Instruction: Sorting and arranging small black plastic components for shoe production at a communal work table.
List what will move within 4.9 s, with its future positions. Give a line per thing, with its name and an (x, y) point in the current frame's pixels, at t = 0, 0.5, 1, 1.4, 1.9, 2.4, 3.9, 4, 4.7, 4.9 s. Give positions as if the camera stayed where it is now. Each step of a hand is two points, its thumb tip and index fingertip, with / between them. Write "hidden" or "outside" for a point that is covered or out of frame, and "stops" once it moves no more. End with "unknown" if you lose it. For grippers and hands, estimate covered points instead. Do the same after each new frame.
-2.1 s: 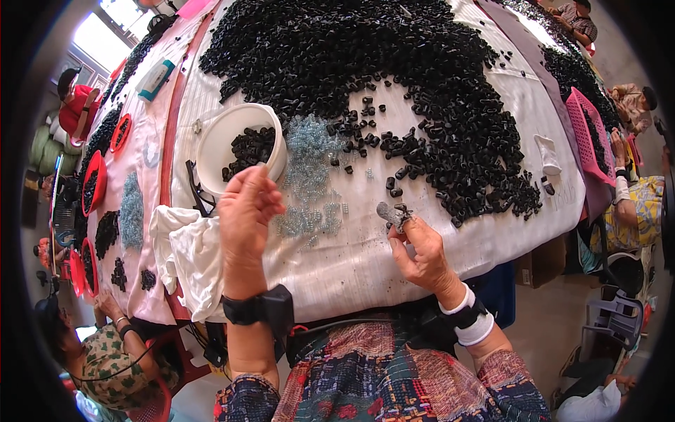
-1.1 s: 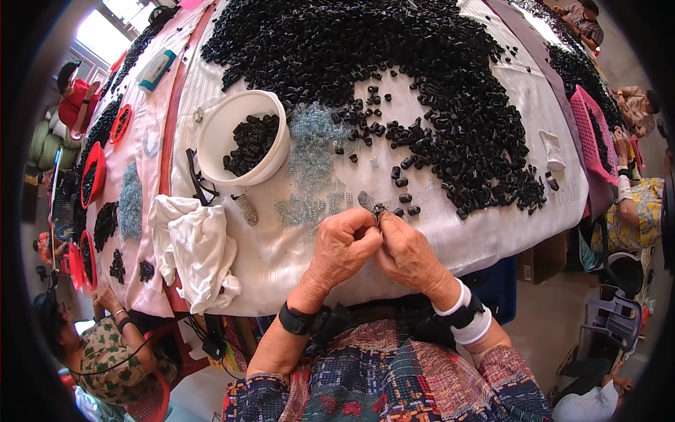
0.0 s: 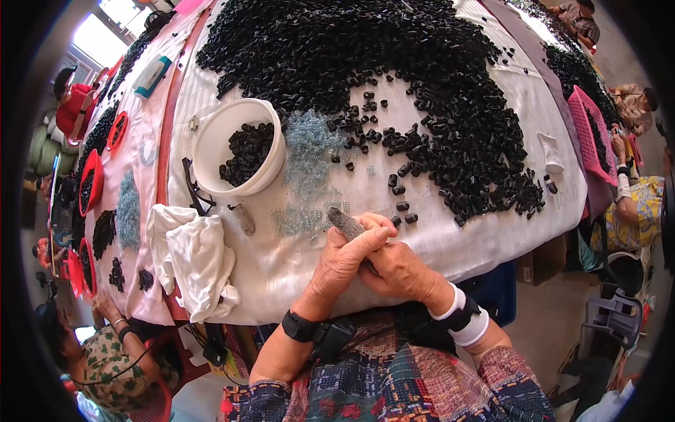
left hand: (384, 233)/(383, 239) (350, 234)/(361, 228) (358, 238)/(363, 232) (358, 237)/(361, 233) (359, 236)/(362, 232) (356, 231)/(361, 232) (368, 237)/(365, 238) (368, 237)/(365, 239) (366, 240)/(359, 234) (366, 240)/(358, 233)
right hand: (359, 264)/(349, 234) (389, 180)/(382, 166) (381, 182)/(372, 167) (383, 213)/(375, 195) (383, 213)/(374, 197) (374, 235)/(374, 217) (379, 218)/(379, 203) (382, 215)/(382, 200) (421, 216)/(418, 208) (406, 225)/(402, 213)

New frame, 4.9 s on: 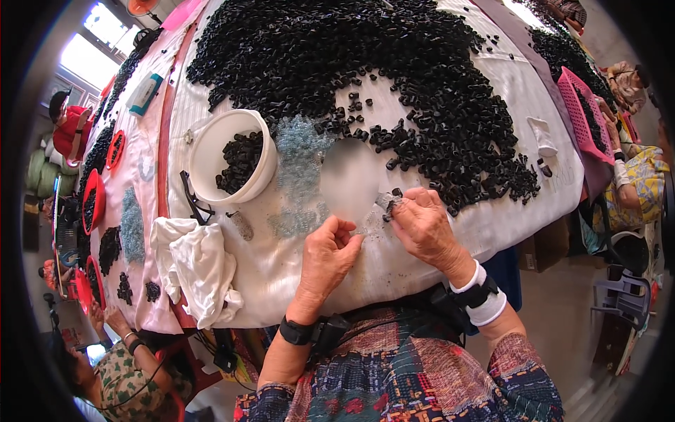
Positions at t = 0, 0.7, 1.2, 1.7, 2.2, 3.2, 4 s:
small black plastic cap: (387, 217) (339, 223) (317, 226) (330, 228) (337, 228) (364, 234) (368, 235)
left hand: (361, 237)/(353, 231) (336, 231)/(337, 224) (310, 228)/(313, 217) (331, 233)/(332, 222) (340, 233)/(340, 222) (364, 243)/(362, 234) (369, 244)/(366, 233)
right hand: (400, 220)/(394, 209) (380, 228)/(374, 212) (360, 206)/(349, 194) (381, 221)/(374, 214) (395, 214)/(390, 203) (379, 227)/(377, 196) (377, 236)/(375, 204)

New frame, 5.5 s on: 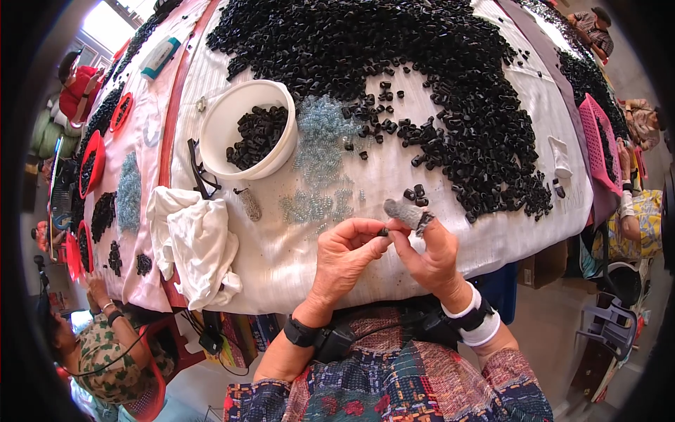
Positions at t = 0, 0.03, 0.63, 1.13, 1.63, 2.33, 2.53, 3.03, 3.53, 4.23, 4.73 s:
left hand: (385, 241)/(383, 226) (385, 241)/(383, 226) (377, 242)/(375, 230) (378, 240)/(376, 229) (376, 240)/(376, 228) (374, 237)/(373, 228) (373, 235)/(372, 226) (373, 237)/(372, 227) (372, 236)/(371, 226) (382, 242)/(382, 229) (383, 243)/(381, 231)
right hand: (398, 232)/(399, 211) (398, 231)/(398, 212) (455, 198)/(457, 178) (434, 155)/(432, 133) (407, 174)/(400, 157) (437, 202)/(435, 190) (414, 195)/(408, 185) (415, 230)/(412, 217) (410, 225)/(409, 217) (396, 226)/(397, 206) (395, 229)/(395, 217)

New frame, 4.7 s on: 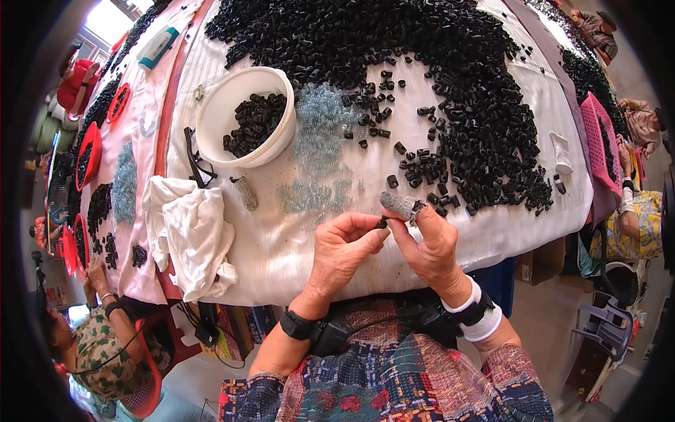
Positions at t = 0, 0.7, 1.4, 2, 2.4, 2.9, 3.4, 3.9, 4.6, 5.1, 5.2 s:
left hand: (382, 233)/(380, 222) (384, 234)/(381, 226) (384, 235)/(382, 225) (385, 235)/(382, 227) (384, 235)/(383, 225) (381, 229)/(383, 224) (367, 218)/(372, 216) (379, 225)/(382, 225) (378, 228)/(379, 229) stops
right hand: (394, 219)/(395, 207) (399, 221)/(399, 211) (396, 221)/(400, 213) (396, 221)/(396, 208) (399, 223)/(401, 212) (403, 229)/(403, 225) (381, 232)/(396, 202) (379, 238)/(388, 219) (382, 237)/(394, 226) stops

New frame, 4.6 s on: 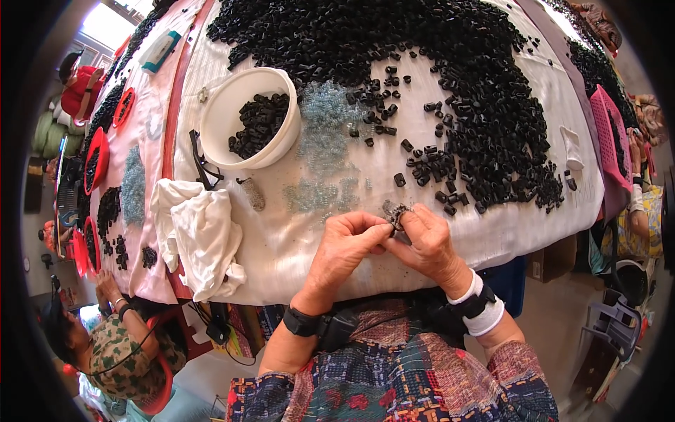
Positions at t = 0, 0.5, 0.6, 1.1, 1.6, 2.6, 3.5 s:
left hand: (386, 227)/(387, 227) (387, 230)/(389, 231) (389, 231)/(391, 230) (337, 186)/(341, 181) (237, 127)/(246, 124) (351, 219)/(356, 217) (367, 211)/(365, 198)
right hand: (390, 236)/(402, 224) (387, 238)/(401, 229) (386, 236)/(399, 227) (429, 174)/(435, 158) (420, 211)/(419, 202) (410, 201)/(406, 190) (385, 212)/(391, 195)

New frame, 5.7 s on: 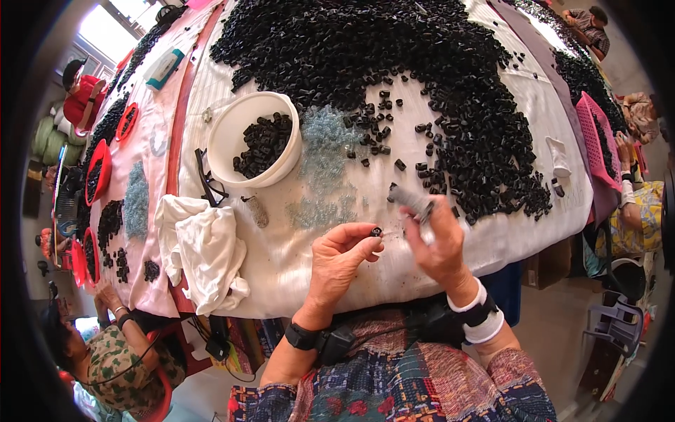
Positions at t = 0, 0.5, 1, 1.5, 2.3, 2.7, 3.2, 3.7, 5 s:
left hand: (376, 240)/(376, 228) (375, 239)/(376, 229) (381, 240)/(382, 230) (373, 237)/(374, 227) (384, 242)/(383, 232) (382, 246)/(383, 234) (383, 247)/(382, 237) (382, 239)/(382, 235) (385, 243)/(386, 244)
right hand: (412, 216)/(412, 205) (400, 185)/(405, 173) (405, 185)/(406, 177) (397, 194)/(397, 181) (395, 229)/(397, 211) (394, 231)/(396, 215) (397, 236)/(399, 228) (400, 241)/(398, 235) (387, 252)/(397, 240)

